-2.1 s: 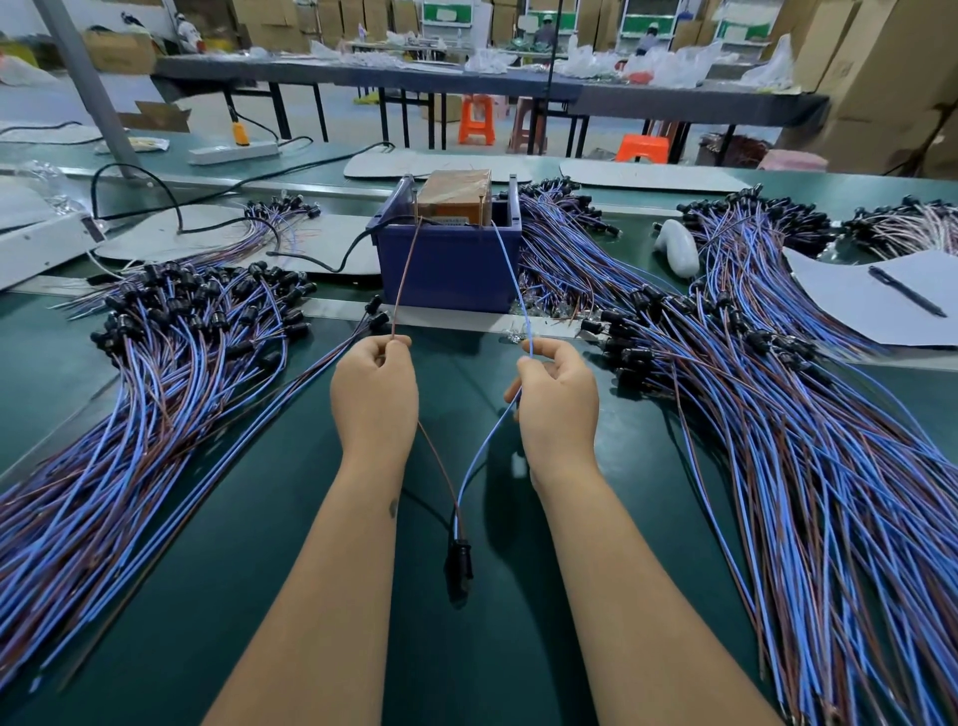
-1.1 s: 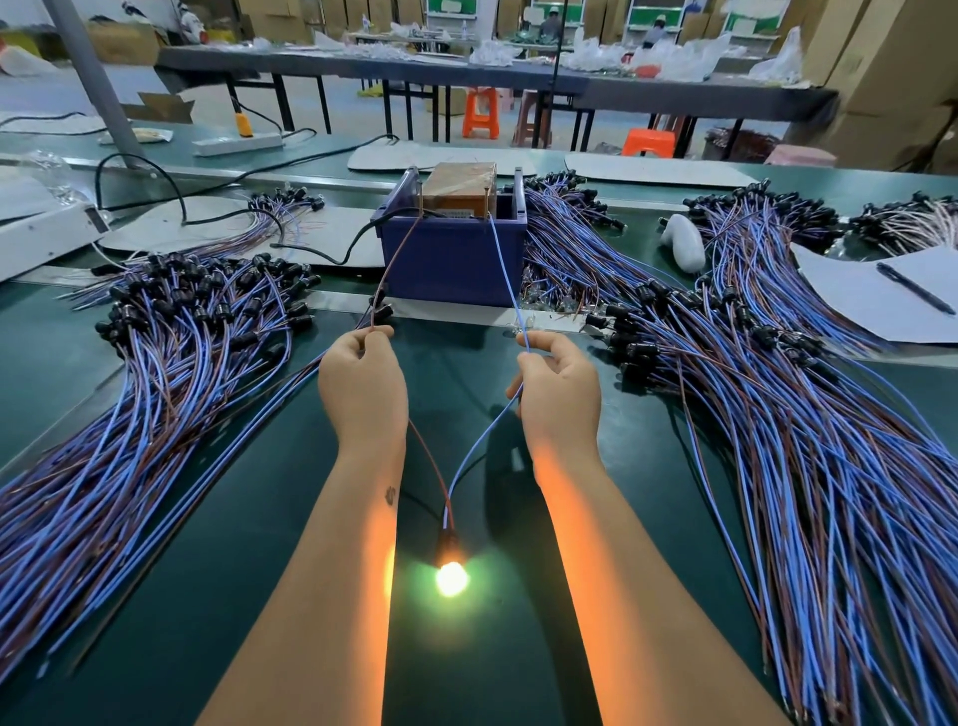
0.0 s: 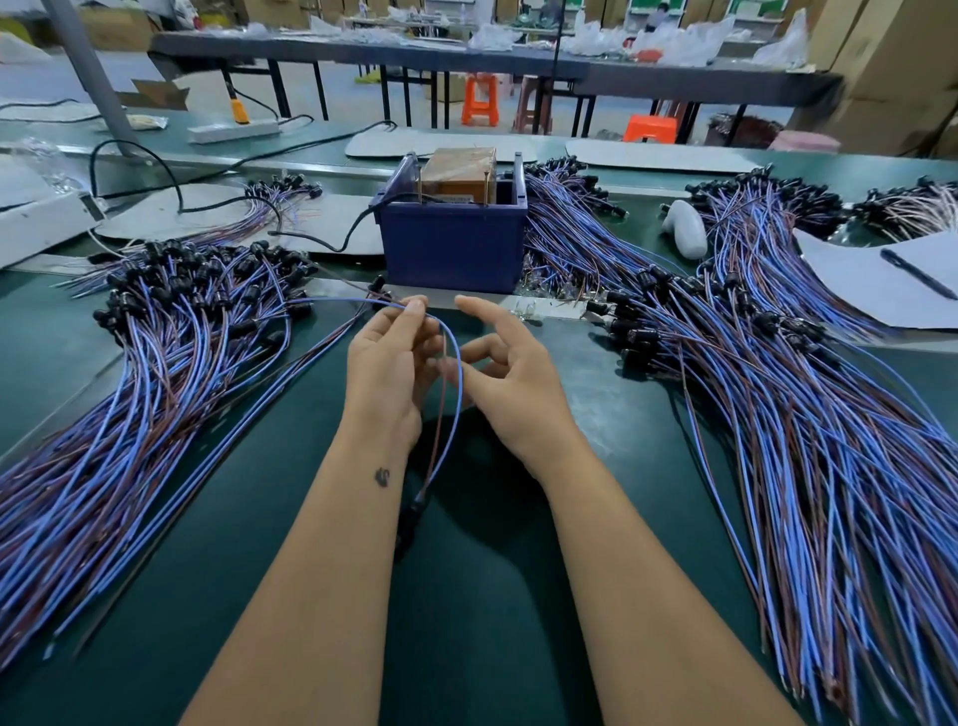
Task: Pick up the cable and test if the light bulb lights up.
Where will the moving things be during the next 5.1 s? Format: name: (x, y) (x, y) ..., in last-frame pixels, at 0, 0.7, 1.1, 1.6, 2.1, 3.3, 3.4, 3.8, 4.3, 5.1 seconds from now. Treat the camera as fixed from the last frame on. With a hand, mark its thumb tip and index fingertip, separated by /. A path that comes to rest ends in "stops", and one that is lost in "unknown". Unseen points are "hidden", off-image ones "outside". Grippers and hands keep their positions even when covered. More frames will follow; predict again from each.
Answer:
blue and brown cable with bulb: (446, 332) (491, 323) (575, 399) (802, 435) hidden hidden hidden hidden hidden hidden
blue and brown cable with bulb: (225, 442) (225, 442) (225, 442) (225, 442) (225, 442) (326, 374) (355, 378) (548, 361) (516, 390) (463, 411)
left hand: (421, 303)/(425, 306) (469, 315)/(469, 327) (590, 402)/(580, 410) (675, 449)/(703, 396) (390, 378)/(378, 339) (381, 275)/(416, 274) (399, 265)/(443, 296) (511, 358)/(503, 419) (481, 342)/(522, 339) (457, 326)/(479, 327)
right hand: (440, 362)/(447, 306) (576, 315)/(545, 316) (593, 336)/(572, 347) (751, 305)/(797, 265) (496, 370)/(488, 353) (522, 354)/(496, 353) (520, 333)/(484, 341) (551, 328)/(515, 330) (507, 332)/(486, 346) (514, 329)/(491, 342)

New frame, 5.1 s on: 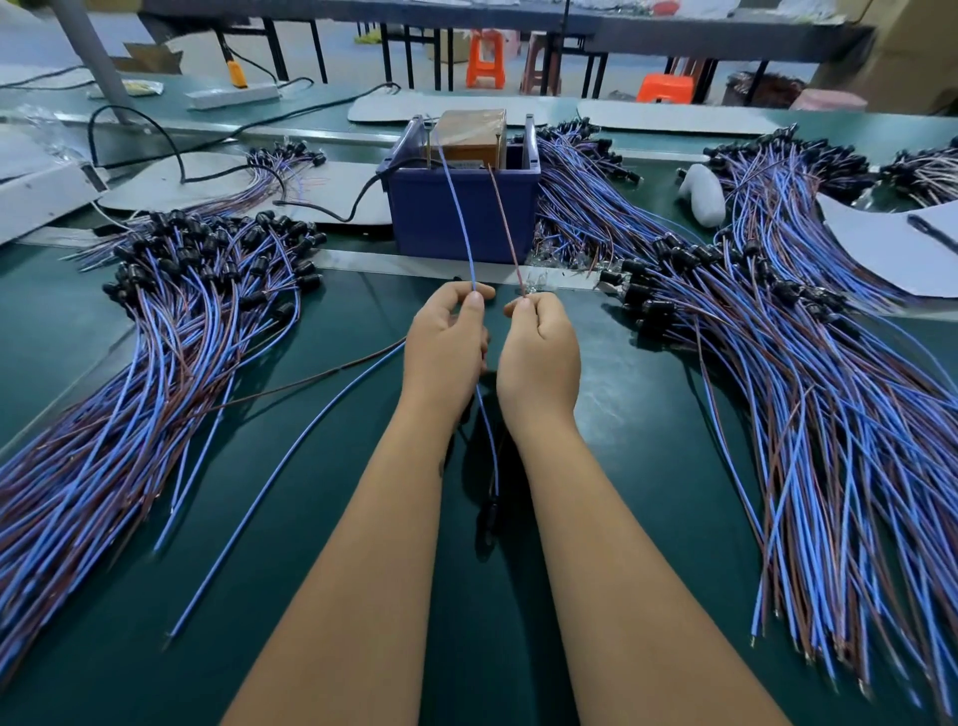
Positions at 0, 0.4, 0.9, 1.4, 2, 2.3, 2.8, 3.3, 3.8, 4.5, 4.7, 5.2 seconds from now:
blue and brown cable with bulb: (479, 382) (448, 370) (441, 367) (436, 378) (435, 379) (437, 378) (434, 378) (473, 351) (458, 340) (691, 372) (834, 380) hidden
left hand: (469, 297)/(493, 298) (446, 297)/(478, 297) (426, 299)/(457, 299) (407, 309)/(428, 304) (405, 309)/(426, 304) (405, 308)/(426, 305) (407, 308)/(428, 302) (465, 289)/(467, 300) (439, 276)/(449, 284) (661, 410)/(669, 383) (657, 417)/(679, 403) (407, 325)/(393, 298)
right hand: (529, 299)/(504, 313) (534, 299)/(510, 296) (532, 301)/(508, 298) (528, 304)/(501, 300) (522, 305)/(497, 303) (545, 299)/(518, 293) (557, 298)/(529, 289) (481, 310)/(452, 301) (494, 311)/(466, 282) (665, 264)/(633, 289) (755, 254)/(739, 295) (552, 304)/(556, 281)

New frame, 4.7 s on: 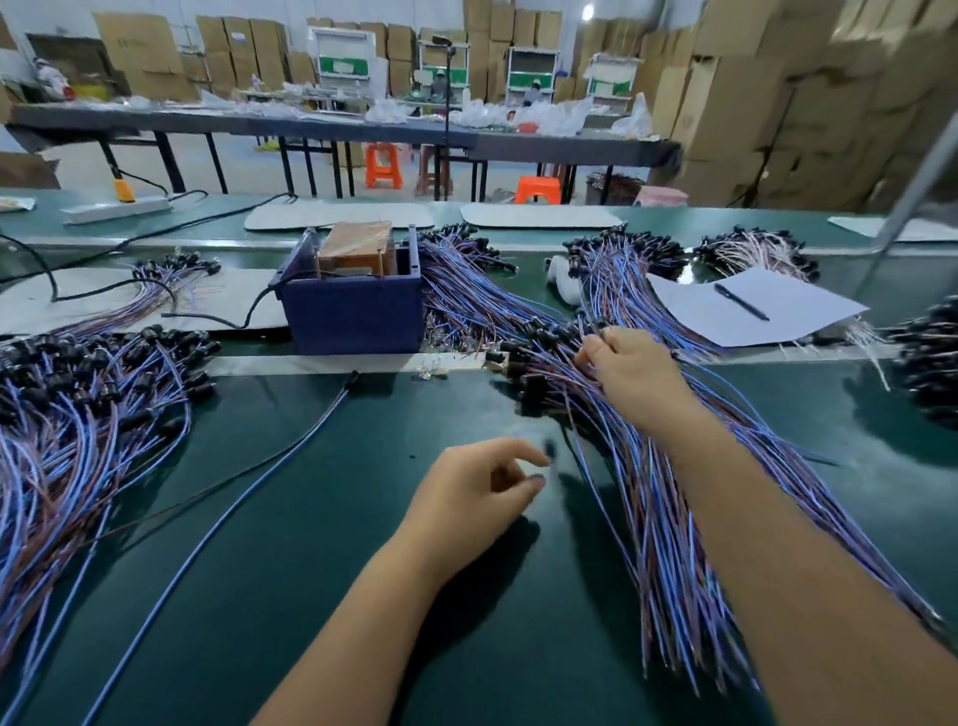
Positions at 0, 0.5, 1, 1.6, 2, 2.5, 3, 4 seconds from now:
blue and brown cable with bulb: (220, 522) (220, 522) (192, 518) (390, 433) (413, 436) (390, 445) (417, 465) (428, 468)
left hand: (537, 480)/(550, 465) (304, 426)/(290, 401) (290, 452)/(287, 432) (357, 375)/(395, 419) (386, 402)/(403, 431) (373, 399)/(397, 385) (321, 396)/(346, 392) (285, 397)/(312, 389)
right hand: (590, 335)/(586, 367) (439, 391)/(442, 369) (401, 422)/(391, 422) (434, 366)/(382, 388) (427, 384)/(407, 375) (387, 406)/(366, 403) (413, 389)/(392, 389) (416, 390)/(390, 385)

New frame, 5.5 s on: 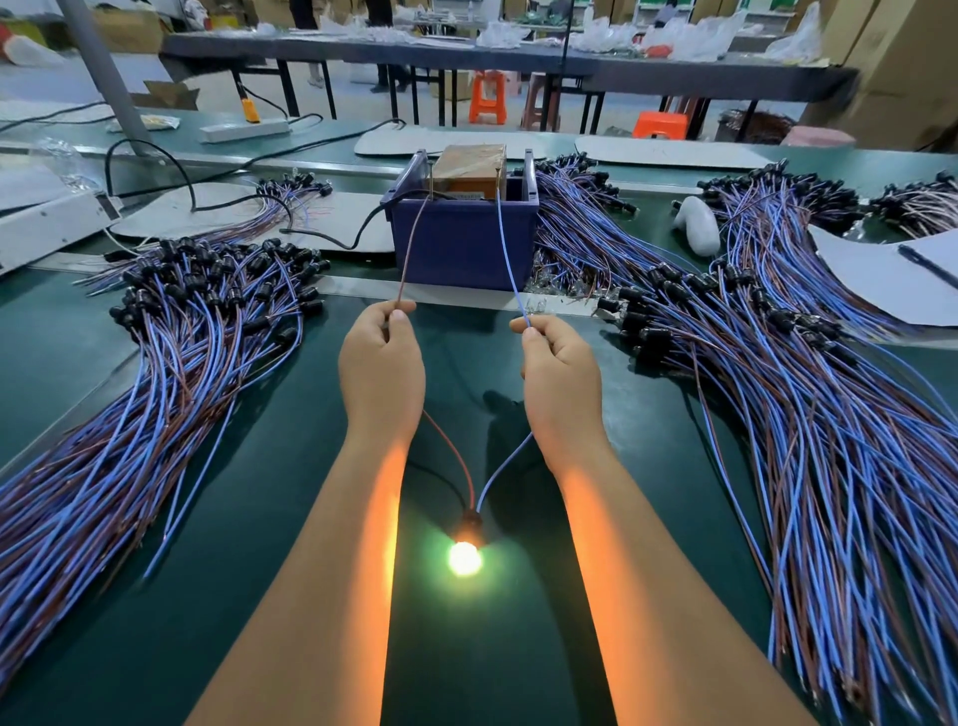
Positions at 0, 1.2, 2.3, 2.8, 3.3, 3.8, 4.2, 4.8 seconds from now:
blue and brown cable with bulb: (536, 412) (440, 362) (448, 331) (551, 390) (747, 424) hidden hidden hidden
left hand: (389, 313)/(415, 305) (383, 293)/(412, 300) (380, 303)/(396, 303) (545, 405)/(557, 415) (687, 470)/(746, 462) (566, 388)/(610, 382) (361, 352)/(357, 331) (337, 353)/(309, 347)
right hand: (534, 333)/(509, 329) (434, 373)/(445, 300) (493, 333)/(474, 292) (555, 317)/(532, 335) (701, 265)/(700, 285) (604, 328)/(621, 293) (476, 353)/(476, 339) (472, 362)/(457, 362)

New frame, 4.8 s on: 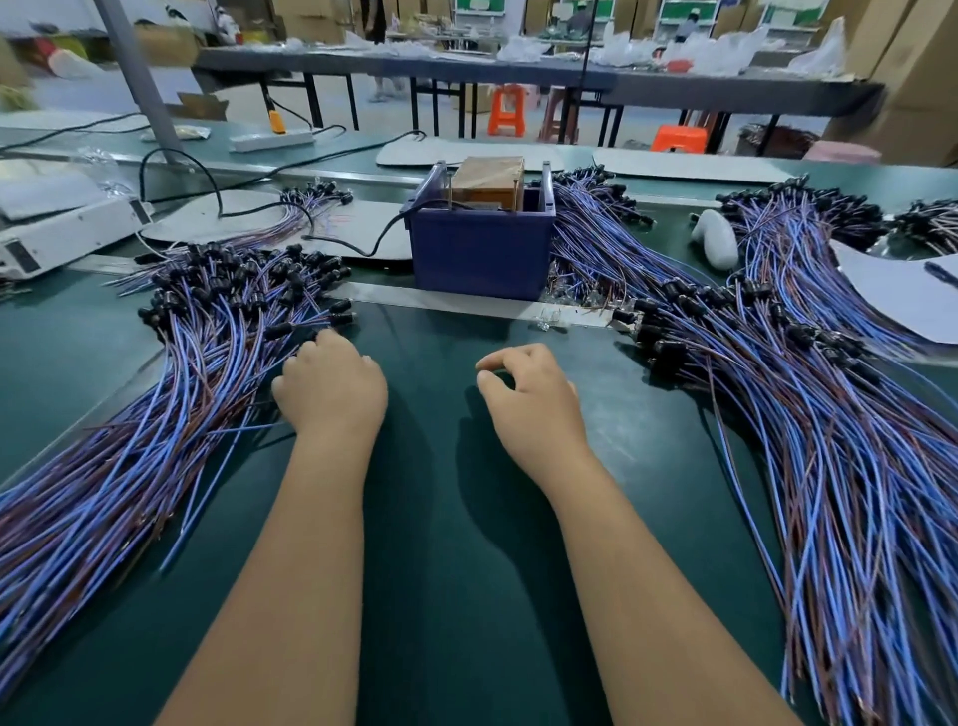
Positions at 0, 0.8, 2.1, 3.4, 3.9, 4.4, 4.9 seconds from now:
blue and brown cable with bulb: (232, 431) (357, 386) (481, 335) (460, 362) (437, 396) (424, 391) (423, 390)
left hand: (354, 357)/(327, 351) (431, 399)/(485, 387) (483, 321)/(481, 322) (448, 316)/(466, 325) (438, 333)/(467, 331) (414, 343)/(438, 324) (407, 343)/(428, 318)
right hand: (486, 369)/(471, 369) (495, 394)/(475, 351) (494, 335)/(458, 368) (549, 340)/(533, 348) (571, 340)/(555, 334) (571, 339)/(559, 337) (575, 342)/(563, 337)

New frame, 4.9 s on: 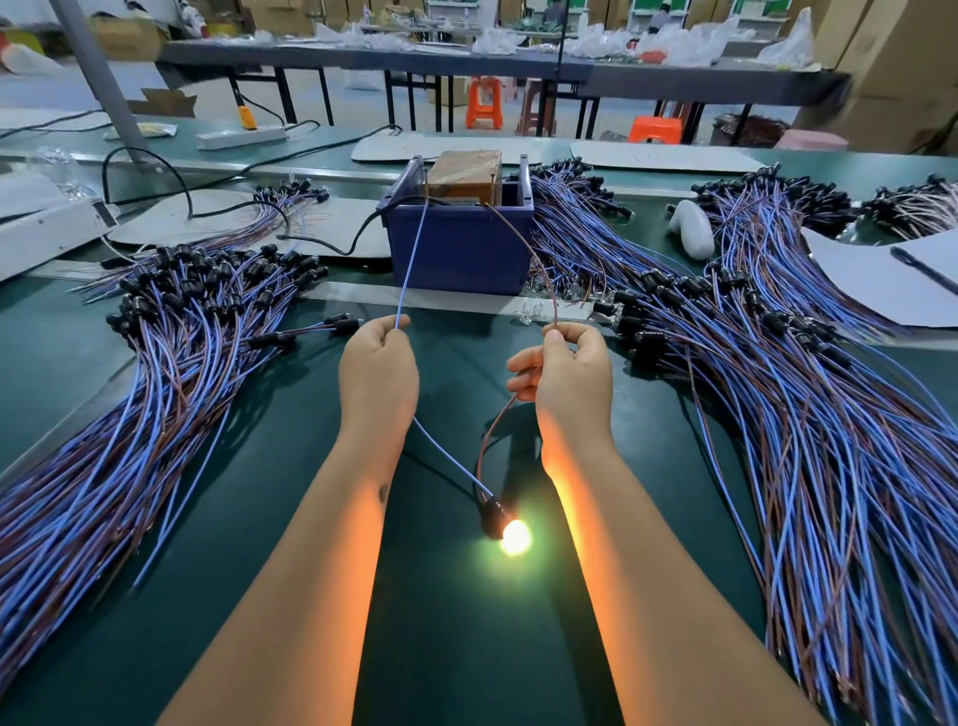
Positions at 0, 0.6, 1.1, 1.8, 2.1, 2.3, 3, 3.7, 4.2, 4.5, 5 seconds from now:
blue and brown cable with bulb: (406, 389) (437, 376) (451, 333) (588, 394) (610, 441) (700, 427) hidden hidden hidden hidden hidden
blue and brown cable with bulb: hidden hidden hidden hidden hidden hidden hidden (235, 397) (276, 346) (359, 341) (539, 397)
left hand: (388, 342)/(409, 316) (432, 326)/(454, 327) (422, 303)/(433, 309) (544, 440)/(566, 422) (536, 415)/(557, 412) (535, 405)/(554, 409) (438, 346)/(466, 340) (341, 356)/(349, 347) (351, 313)/(354, 284) (450, 333)/(490, 347) (436, 324)/(474, 333)
right hand: (556, 335)/(544, 331) (506, 335)/(493, 336) (451, 376)/(445, 331) (600, 319)/(584, 332) (585, 325)/(567, 347) (657, 313)/(655, 343) (581, 334)/(605, 301) (482, 371)/(480, 369) (484, 363)/(472, 359) (516, 312)/(459, 331) (517, 322)/(502, 311)

